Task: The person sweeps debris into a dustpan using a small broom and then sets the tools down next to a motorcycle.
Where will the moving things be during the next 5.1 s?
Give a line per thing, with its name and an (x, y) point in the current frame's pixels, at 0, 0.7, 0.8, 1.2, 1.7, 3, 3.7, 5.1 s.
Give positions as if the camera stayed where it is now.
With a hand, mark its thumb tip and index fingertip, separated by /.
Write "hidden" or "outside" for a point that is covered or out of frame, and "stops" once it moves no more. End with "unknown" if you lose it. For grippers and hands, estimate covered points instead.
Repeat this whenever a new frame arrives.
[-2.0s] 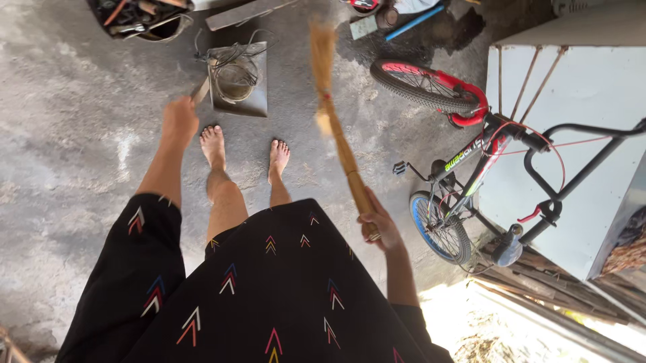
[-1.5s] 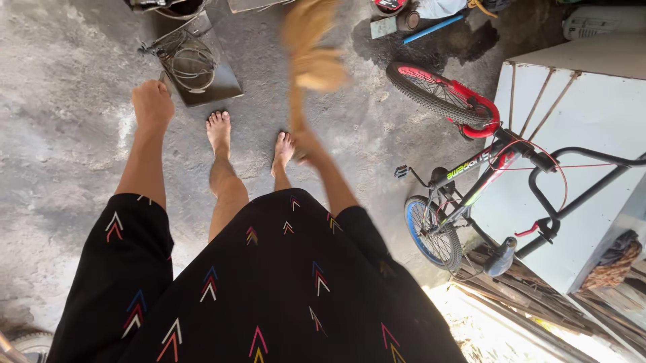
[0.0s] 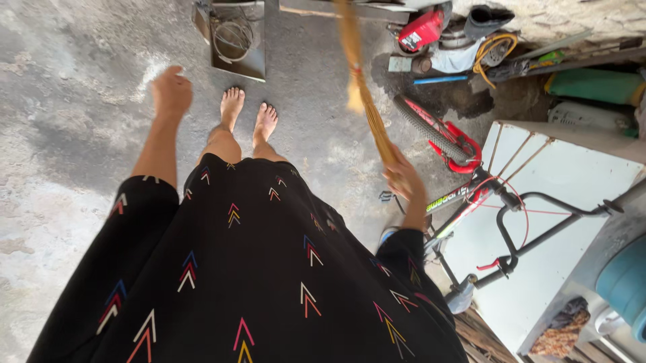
small straw broom: (361, 89) (304, 81) (328, 77) (307, 55) (292, 114) (286, 156) (209, 111) (224, 40)
metal dustpan with long handle: (236, 42) (236, 42) (236, 42) (236, 42) (211, 35) (164, 37) (163, 40) outside
tangled black wire: (230, 14) (230, 14) (230, 14) (230, 14) (205, 4) (171, 11) (166, 11) outside
left hand: (180, 77)/(178, 67) (190, 54)/(178, 37) (192, 46)/(177, 27) (205, 25)/(178, 6) (133, 11)/(129, 12) (100, 91)/(72, 57) (80, 80)/(65, 62) outside
right hand: (387, 165)/(389, 143) (384, 172)/(381, 154) (395, 186)/(392, 164) (284, 111)/(293, 98) (271, 213)/(288, 200) (256, 172)/(257, 173) (262, 197)/(262, 176) (209, 91)/(218, 89)

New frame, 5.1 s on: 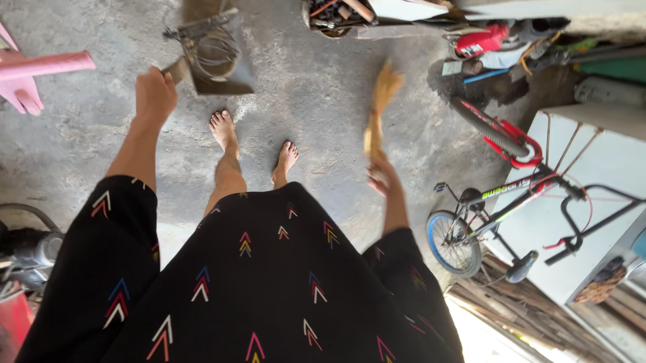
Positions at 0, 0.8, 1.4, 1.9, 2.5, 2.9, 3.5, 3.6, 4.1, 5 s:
small straw broom: (378, 113) (287, 49) (294, 73) (244, 87) (246, 83) (301, 62) (226, 74) (238, 62) (210, 71) (96, 20)
metal dustpan with long handle: (217, 56) (188, 50) (188, 50) (188, 50) (188, 50) (188, 50) (188, 50) (188, 50) (180, 47) (112, 119)
tangled black wire: (202, 28) (161, 14) stops
left hand: (168, 74)/(162, 81) (144, 104)/(114, 96) (160, 143)/(139, 137) (174, 161)/(158, 153) (176, 156)/(162, 144) (161, 159)/(148, 151) (154, 90)/(102, 82) (155, 74)/(109, 69) (129, 112)/(126, 107) (79, 198)/(80, 199)
right hand: (369, 158)/(371, 152) (291, 135)/(291, 107) (357, 150)/(351, 118) (326, 126)/(314, 104) (292, 120)/(283, 104) (335, 140)/(332, 112) (310, 173)/(311, 143) (307, 173)/(311, 142) (295, 138)/(292, 114) (220, 134)/(196, 95)

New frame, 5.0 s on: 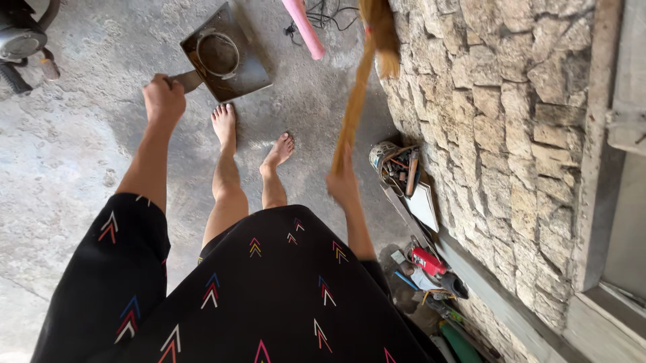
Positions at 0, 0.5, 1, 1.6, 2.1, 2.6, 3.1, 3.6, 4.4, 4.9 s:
small straw broom: (365, 66) (318, 97) (308, 47) (316, 71) (187, 51) (266, 23) (135, 68) (141, 90) (117, 26) (153, 82)
metal dustpan with long handle: (225, 56) (245, 49) (249, 56) (203, 58) (169, 40) (168, 37) (162, 62) (164, 75) (137, 74) (140, 59)
left hand: (176, 80)/(170, 79) (202, 66)/(197, 67) (205, 55)/(199, 57) (136, 79)/(132, 78) (87, 55)/(82, 54) (99, 54)/(99, 60) (95, 86)/(95, 89) (89, 109)/(87, 108) (61, 118)/(66, 119) (68, 95)/(68, 96)
right hand: (329, 173)/(348, 143) (342, 223)/(352, 190) (310, 125)/(320, 95) (328, 172)/(337, 137) (240, 145)/(241, 115) (273, 127)/(287, 94) (214, 179)/(207, 135) (276, 219)/(264, 170) (197, 138)/(190, 96) (267, 207)/(266, 162)

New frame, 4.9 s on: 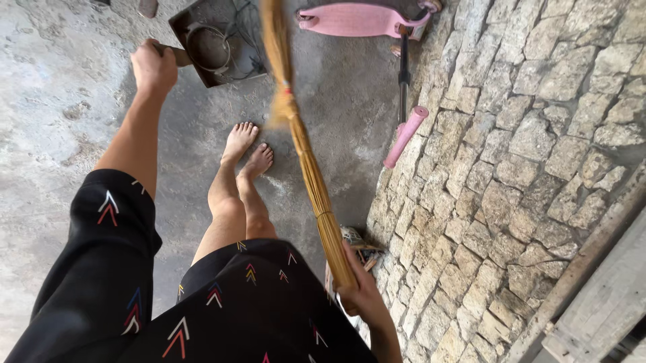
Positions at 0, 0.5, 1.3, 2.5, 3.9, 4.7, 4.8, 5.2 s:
small straw broom: (294, 121) (238, 89) (314, 61) (289, 113) (188, 108) (112, 126) (134, 121) (105, 62)
metal dustpan with long handle: (215, 44) (205, 46) (216, 44) (132, 92) (115, 48) (106, 56) (113, 51) (106, 51)
left hand: (164, 51)/(159, 49) (164, 46)/(156, 41) (159, 63)/(154, 64) outside outside outside outside outside
right hand: (338, 284)/(344, 239) (276, 205)/(282, 162) (302, 180)/(316, 141) (273, 200)/(285, 170) (206, 287)/(222, 234) (170, 293)/(183, 243) (171, 308)/(190, 254) (123, 185)/(148, 143)

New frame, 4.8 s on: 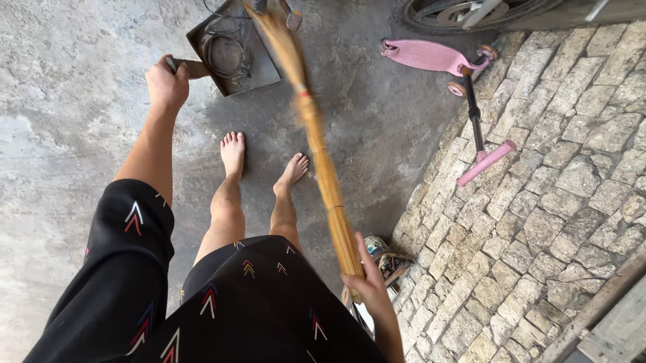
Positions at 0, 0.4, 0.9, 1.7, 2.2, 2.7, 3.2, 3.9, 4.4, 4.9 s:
small straw broom: (311, 119) (304, 69) (282, 85) (287, 48) (273, 42) (262, 36) (270, 42) (280, 109) stops
metal dustpan with long handle: (232, 50) (230, 49) (234, 46) (248, 49) stops
left hand: (183, 65)/(171, 57) (180, 71)/(167, 61) (204, 58)/(196, 51) (203, 67)/(193, 50) (194, 45)/(175, 6) outside outside (185, 100)/(211, 123) (222, 109)/(239, 115) (250, 225)/(209, 230)
right hand: (345, 274)/(358, 232) (301, 170)/(316, 138) (291, 161)/(289, 142) (302, 37)/(281, 43) outside/(244, 8) (284, 44)/(276, 49) (321, 22)/(315, 12) (394, 244)/(360, 199) (365, 159)/(346, 167) (409, 287)/(422, 293)

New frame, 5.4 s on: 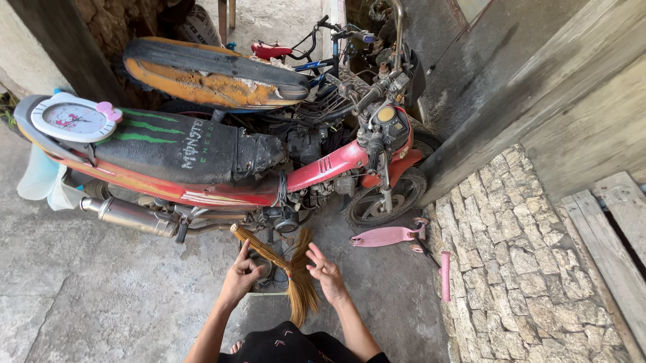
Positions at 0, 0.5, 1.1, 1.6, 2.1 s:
left hand: (263, 267)/(254, 276) (255, 252)/(270, 261) (265, 259)/(260, 273) (252, 250)/(267, 257) (257, 243)/(270, 250)
right hand: (312, 270)/(317, 276) (327, 257)/(323, 275) (324, 260)/(330, 269) (333, 250)/(332, 271) (332, 249)/(331, 270)

